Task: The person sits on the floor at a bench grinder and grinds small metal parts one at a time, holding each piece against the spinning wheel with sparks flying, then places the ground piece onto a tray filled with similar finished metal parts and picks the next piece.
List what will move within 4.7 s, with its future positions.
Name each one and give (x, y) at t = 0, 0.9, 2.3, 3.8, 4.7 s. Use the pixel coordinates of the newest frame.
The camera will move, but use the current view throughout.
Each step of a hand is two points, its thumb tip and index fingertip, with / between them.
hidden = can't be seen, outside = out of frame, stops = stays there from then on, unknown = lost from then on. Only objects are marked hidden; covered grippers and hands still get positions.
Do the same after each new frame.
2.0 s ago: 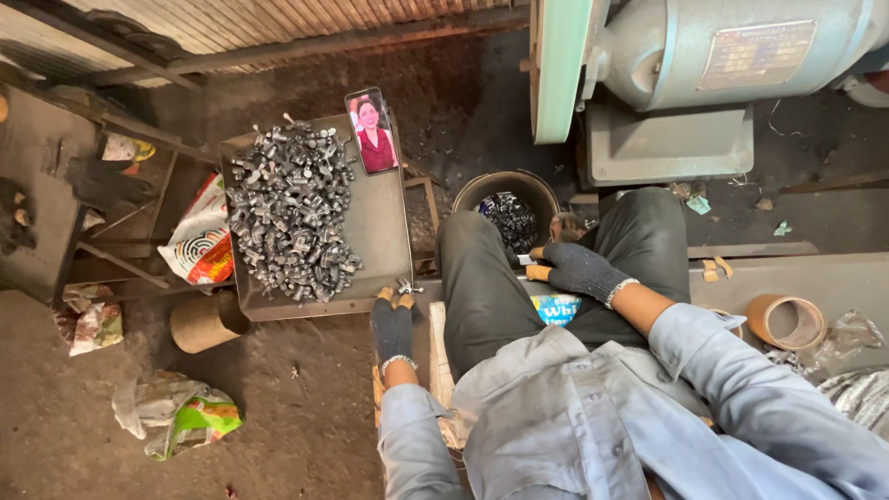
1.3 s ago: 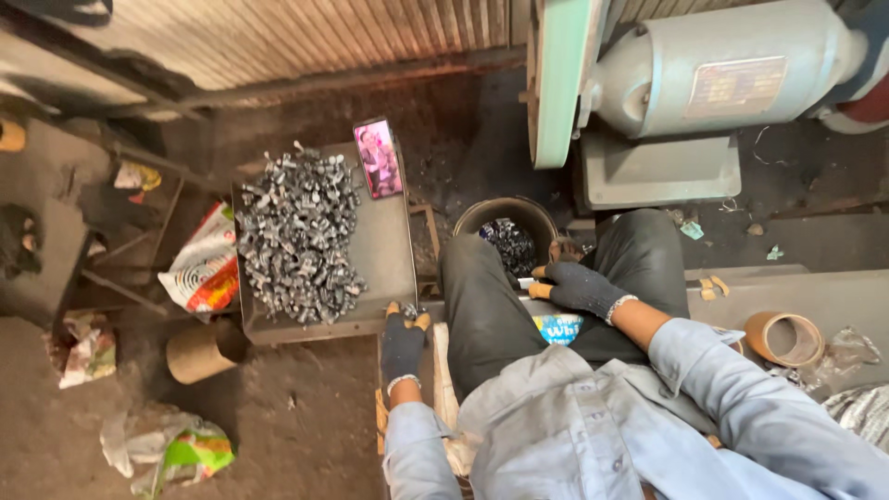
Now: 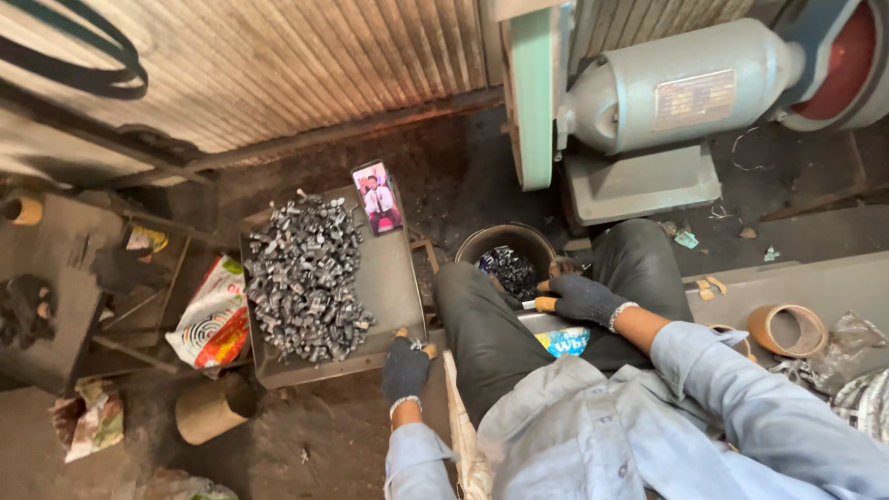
small shiny metal part: (417, 344) (418, 334) (428, 346) (417, 314) (422, 311)
left hand: (434, 350)/(402, 332) (438, 339)/(405, 316) (448, 346)/(415, 332) (431, 323)/(405, 300) (431, 314)/(414, 300)

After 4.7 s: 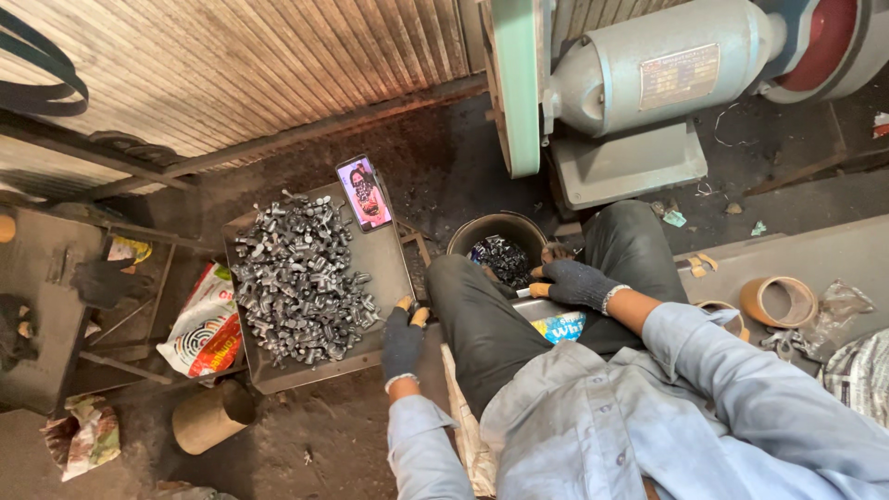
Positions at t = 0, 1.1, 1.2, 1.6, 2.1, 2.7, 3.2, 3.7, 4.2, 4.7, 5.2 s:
small shiny metal part: (415, 306) (415, 338) (415, 339) (415, 332) (413, 330) (413, 330) (414, 334) (414, 331) (416, 330) (409, 342) (406, 334)
left hand: (425, 308)/(407, 295) (422, 337)/(403, 327) (422, 336)/(403, 326) (418, 331)/(404, 319) (416, 331)/(400, 317) (419, 329)/(406, 316) (421, 337)/(403, 326) (420, 332)/(404, 322) (419, 333)/(404, 322) (414, 346)/(399, 337) (412, 330)/(396, 323)

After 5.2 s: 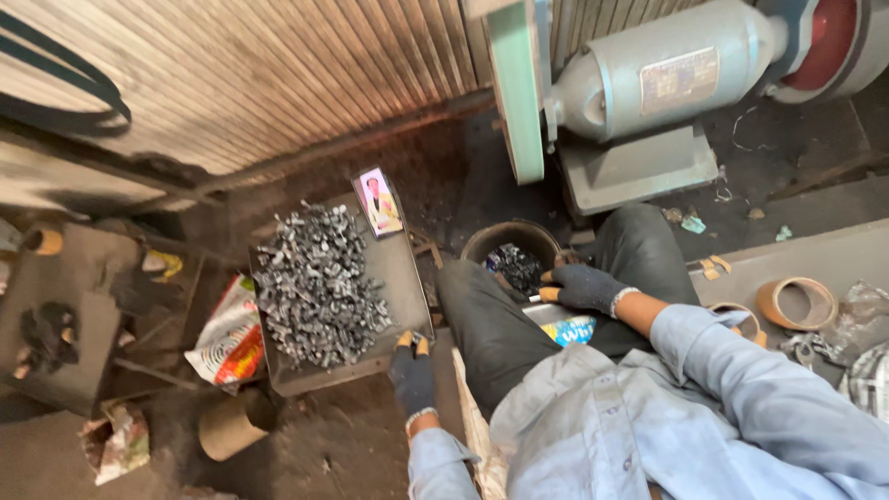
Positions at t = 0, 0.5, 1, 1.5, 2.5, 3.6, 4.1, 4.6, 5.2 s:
small shiny metal part: (417, 339) (417, 341) (416, 343) (423, 346) (419, 342) (532, 289) (544, 292) (555, 295) (551, 280)
left hand: (423, 335)/(407, 328) (425, 339)/(409, 330) (425, 339)/(409, 331) (431, 346)/(418, 342) (426, 336)/(408, 333) (543, 292)/(528, 283) (547, 276)/(542, 267) (571, 305)/(556, 283) (562, 291)/(562, 281)
right hand: (540, 295)/(541, 279) (541, 298)/(542, 282) (542, 297)/(542, 281) (541, 298)/(543, 282) (539, 299)/(539, 283) (543, 313)/(542, 281) (552, 288)/(550, 274) (564, 291)/(555, 270) (562, 279)/(560, 269)

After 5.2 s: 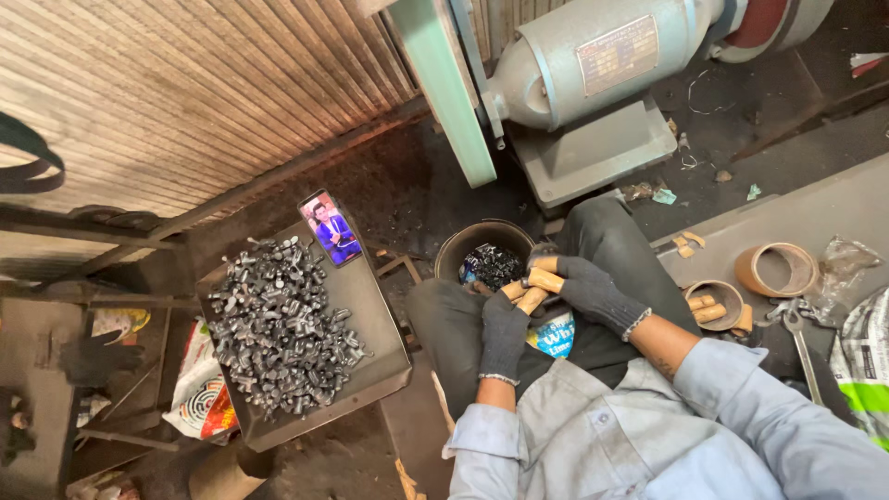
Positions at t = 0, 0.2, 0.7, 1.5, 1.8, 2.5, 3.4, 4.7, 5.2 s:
small shiny metal part: (525, 282) (523, 273) (483, 200) (484, 199) (496, 187) (497, 189) (513, 228) hidden hidden
left hand: (538, 292)/(538, 281) (536, 289)/(537, 279) (484, 209)/(486, 198) (485, 211)/(488, 201) (499, 199)/(508, 196) (489, 200)/(501, 197) (511, 235)/(502, 223) (350, 305)/(343, 289) (511, 256)/(501, 245)
right hand: (537, 279)/(534, 268) (531, 279)/(525, 285) (483, 203)/(483, 204) (488, 202)/(485, 199) (504, 188)/(503, 192) (503, 193)/(499, 194) (523, 218)/(525, 239) (493, 262)/(492, 243) (512, 243)/(502, 243)

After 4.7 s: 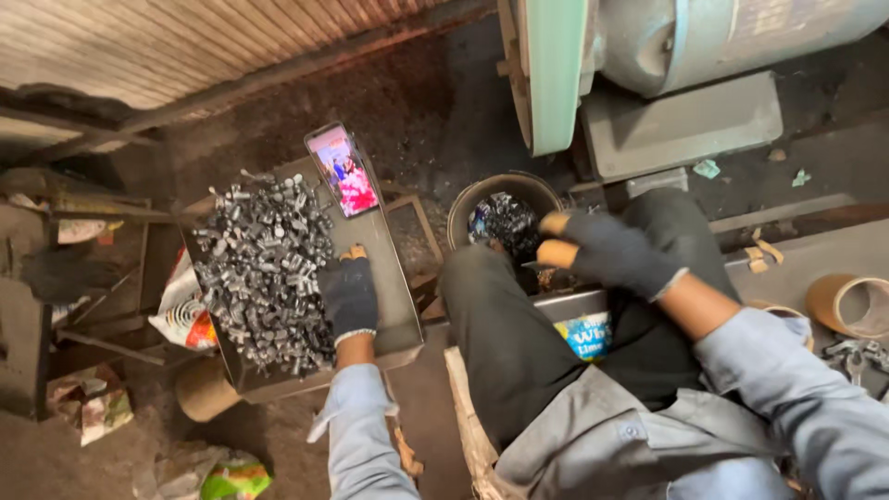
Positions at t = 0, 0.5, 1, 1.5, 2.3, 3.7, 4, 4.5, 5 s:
small shiny metal part: hidden (571, 221) (533, 168) (547, 178) (568, 162) (559, 190) (541, 164) (557, 183) hidden
left hand: (359, 265)/(353, 246) (560, 245)/(548, 227) (536, 176)/(536, 179) (546, 184)/(552, 177) (564, 185)/(555, 167) (553, 202)/(555, 187) (537, 173)/(541, 180) (494, 214)/(479, 207) (490, 243)/(468, 224)
right hand: (543, 254)/(542, 228) (568, 233)/(553, 228) (537, 169)/(545, 172) (568, 181)/(559, 169) (577, 170)/(571, 161) (572, 192)/(564, 201) (552, 167)/(550, 177) (575, 189)/(595, 155) (511, 259)/(514, 221)

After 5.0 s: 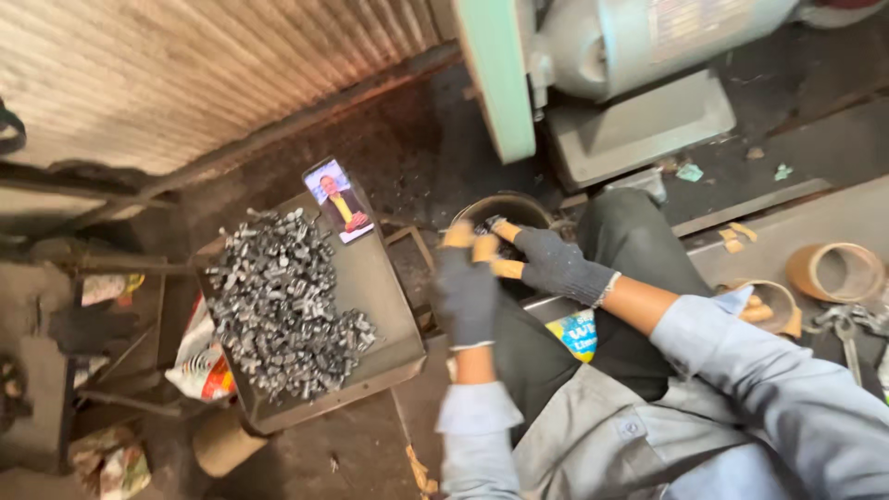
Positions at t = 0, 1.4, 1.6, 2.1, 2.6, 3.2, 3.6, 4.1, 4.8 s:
small shiny metal part: hidden (513, 179) (516, 178) (530, 205) (540, 179) (542, 167) (547, 211) (517, 178) hidden
left hand: (480, 254)/(458, 239) (515, 193)/(512, 184) (518, 191)/(526, 188) (538, 211)/(524, 192) (532, 187)/(541, 186) (538, 173)/(550, 169) (538, 225)/(532, 212) (516, 184)/(521, 193) (376, 270)/(368, 262)
right hand: (499, 264)/(498, 230) (525, 185)/(522, 185) (522, 183)/(530, 192) (543, 213)/(532, 186) (548, 187)/(546, 188) (558, 173)/(553, 174) (556, 209)/(574, 228) (526, 183)/(532, 195) (551, 229)/(546, 209)

